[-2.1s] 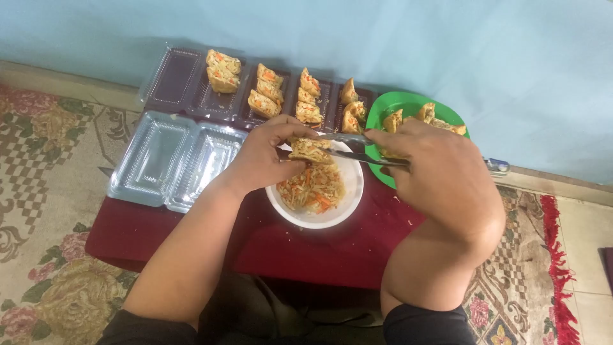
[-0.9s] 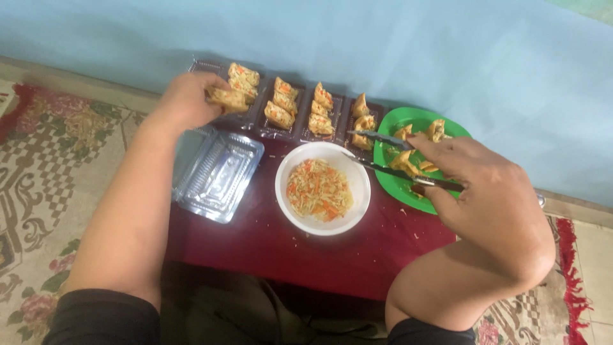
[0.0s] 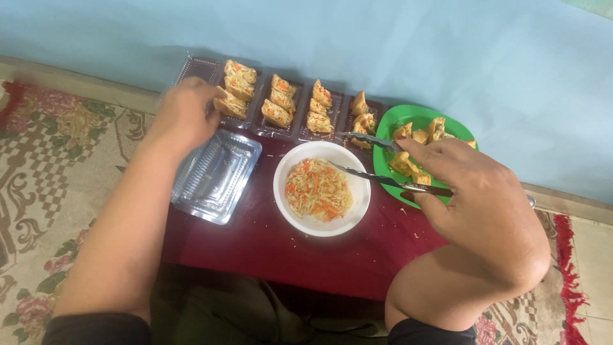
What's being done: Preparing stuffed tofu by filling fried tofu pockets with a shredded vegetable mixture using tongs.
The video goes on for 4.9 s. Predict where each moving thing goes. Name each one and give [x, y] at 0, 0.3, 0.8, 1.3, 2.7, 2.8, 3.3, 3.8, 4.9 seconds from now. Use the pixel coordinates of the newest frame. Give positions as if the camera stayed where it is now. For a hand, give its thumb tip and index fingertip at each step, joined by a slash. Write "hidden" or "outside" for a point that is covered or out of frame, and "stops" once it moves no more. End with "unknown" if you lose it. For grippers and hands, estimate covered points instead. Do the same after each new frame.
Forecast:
metal tongs: [407, 169] [408, 169] [410, 168] [413, 174] [375, 222] [373, 224] [370, 222] [425, 201] [470, 174]
slit fried tofu pocket: hidden hidden hidden hidden [457, 161] [457, 161] [457, 161] [457, 161] [441, 139]
left hand: [211, 112]/[220, 95] [231, 82]/[229, 63] [229, 83]/[229, 73] [220, 134]/[212, 139] [261, 212]/[254, 212] [258, 209]/[255, 212] [252, 213]/[255, 208] [223, 209]/[239, 203] [272, 108]/[291, 118]
right hand: [431, 197]/[404, 141] [426, 197]/[399, 141] [423, 194]/[401, 138] [427, 201]/[404, 145] [378, 249]/[383, 203] [379, 253]/[383, 207] [377, 254]/[380, 208] [426, 235]/[446, 194] [475, 192]/[474, 166]

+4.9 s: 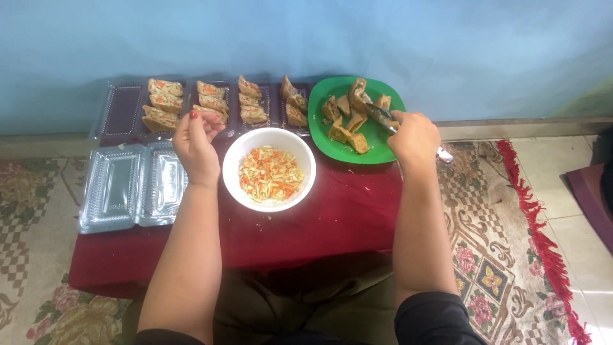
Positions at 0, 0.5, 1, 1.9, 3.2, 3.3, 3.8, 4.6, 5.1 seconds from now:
metal tongs: [393, 123] [323, 108] [300, 125] [300, 122] [301, 149] [303, 150] [292, 158] [330, 146] [338, 132]
slit fried tofu pocket: [360, 100] [267, 95] [225, 117] [220, 116] [243, 117] stops
left hand: [193, 111]/[215, 116] [214, 114]/[223, 111] [215, 120]/[218, 103] [209, 120]/[215, 99] [230, 121]/[236, 105] stops
right hand: [401, 136]/[394, 114] [340, 112]/[319, 103] [314, 136]/[292, 113] [313, 140]/[292, 108] [309, 168]/[295, 138] [310, 170]/[298, 139] [295, 179]/[290, 151] [344, 159]/[321, 136] [348, 145]/[328, 120]

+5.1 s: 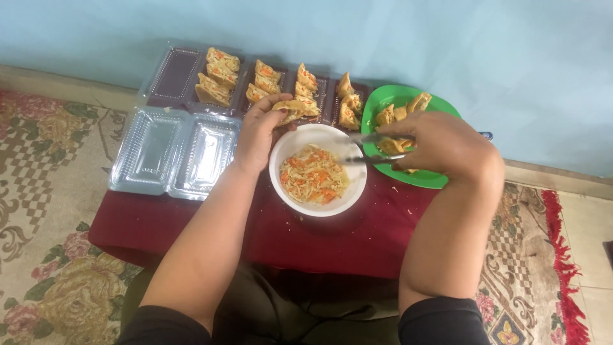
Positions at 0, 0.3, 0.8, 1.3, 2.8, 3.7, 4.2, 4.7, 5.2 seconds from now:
metal tongs: [393, 149] [422, 108] [390, 112] [386, 109] [387, 124] [382, 124] stops
slit fried tofu pocket: [295, 109] [295, 111] [295, 112] [294, 111] [287, 114] [280, 112] [277, 116] stops
left hand: [284, 112]/[290, 97] [285, 113]/[290, 97] [284, 112]/[289, 98] [283, 113]/[288, 100] [283, 114]/[289, 100] [286, 117]/[284, 105] [283, 117]/[279, 103] [278, 114]/[276, 96] [275, 114]/[277, 94]
right hand: [401, 166]/[385, 134] [419, 126]/[421, 95] [397, 125]/[398, 112] [396, 123]/[393, 103] [381, 145]/[400, 111] [378, 149]/[393, 114] [376, 150]/[391, 115] stops

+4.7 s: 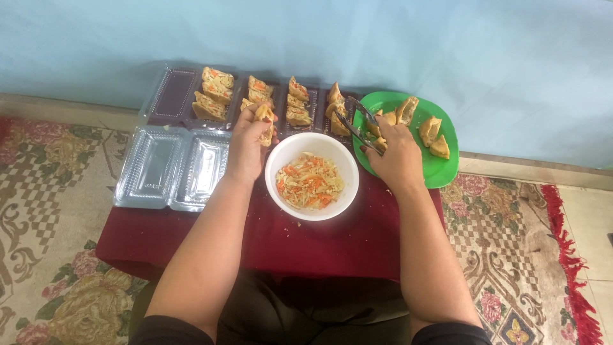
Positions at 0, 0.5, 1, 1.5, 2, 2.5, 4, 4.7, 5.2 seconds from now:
metal tongs: [367, 129] [368, 128] [367, 129] [376, 127] [340, 180] [353, 159] [364, 146] [368, 145] [369, 151]
slit fried tofu pocket: [265, 123] [264, 124] [265, 125] [266, 125] [269, 124] [262, 119] [303, 153] stops
left hand: [269, 122]/[266, 105] [266, 122]/[267, 103] [265, 119]/[269, 105] [267, 118]/[270, 105] [270, 121]/[276, 107] [266, 116]/[266, 100] [284, 168]/[309, 136] [288, 165]/[309, 138] [289, 166]/[310, 139]
right hand: [364, 152]/[378, 119] [365, 153]/[377, 119] [364, 154]/[377, 121] [375, 153]/[384, 113] [346, 178]/[345, 183] [360, 168]/[342, 165] [371, 156]/[346, 131] [378, 145]/[353, 130] [383, 151]/[354, 137]

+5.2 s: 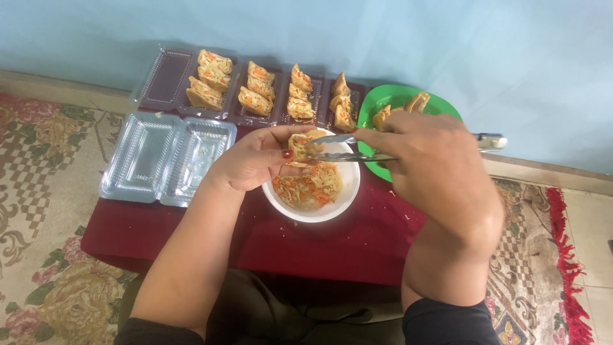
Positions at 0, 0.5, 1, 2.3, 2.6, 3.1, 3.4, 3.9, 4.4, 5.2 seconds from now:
metal tongs: [375, 148] [374, 148] [394, 164] [377, 148] [365, 147] [372, 146] [354, 150] [351, 148] [387, 159] [333, 148]
slit fried tofu pocket: [306, 147] [303, 146] [289, 134] [287, 134] [292, 137] [290, 137] [290, 140] [289, 140] [291, 139] [286, 141]
left hand: [288, 158]/[311, 129] [291, 162]/[312, 129] [281, 139]/[297, 110] [287, 163]/[296, 111] [293, 165]/[298, 121] [292, 166]/[297, 120] [292, 168]/[300, 124] [291, 169]/[301, 125] [295, 166]/[299, 120] [283, 132]/[292, 118]
right hand: [390, 149]/[360, 131] [390, 155]/[360, 129] [416, 166]/[375, 145] [397, 150]/[369, 131] [389, 160]/[354, 129] [396, 154]/[367, 129] [368, 158]/[341, 132] [363, 156]/[340, 129] [407, 172]/[373, 137] [343, 164]/[319, 153]

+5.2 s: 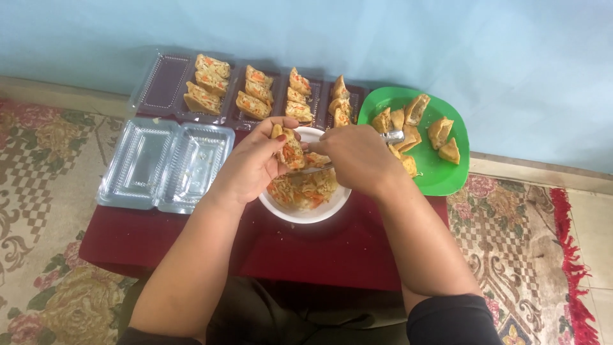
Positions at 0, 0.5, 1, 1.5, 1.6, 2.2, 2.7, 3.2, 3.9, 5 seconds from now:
metal tongs: [335, 153] [376, 157] [363, 151] [381, 169] [367, 170] [344, 169] [320, 164] [357, 161] [344, 154] [335, 157]
slit fried tofu pocket: [288, 147] [284, 144] [283, 139] [279, 140] [280, 138] [284, 140] [282, 142] [277, 139] [283, 145] [286, 150]
left hand: [285, 138]/[294, 123] [279, 131]/[286, 121] [287, 151]/[292, 121] [286, 153]/[287, 120] [288, 150]/[287, 117] [283, 134]/[287, 109] [280, 134]/[284, 111] [271, 132]/[277, 109] [278, 138]/[287, 120] [277, 145]/[292, 122]
right hand: [345, 169]/[321, 158] [398, 164]/[356, 142] [377, 159]/[349, 141] [400, 177]/[360, 153] [378, 178]/[360, 165] [361, 168]/[341, 168] [334, 158]/[329, 169] [370, 161]/[345, 155] [357, 165]/[338, 139] [358, 168]/[338, 145]

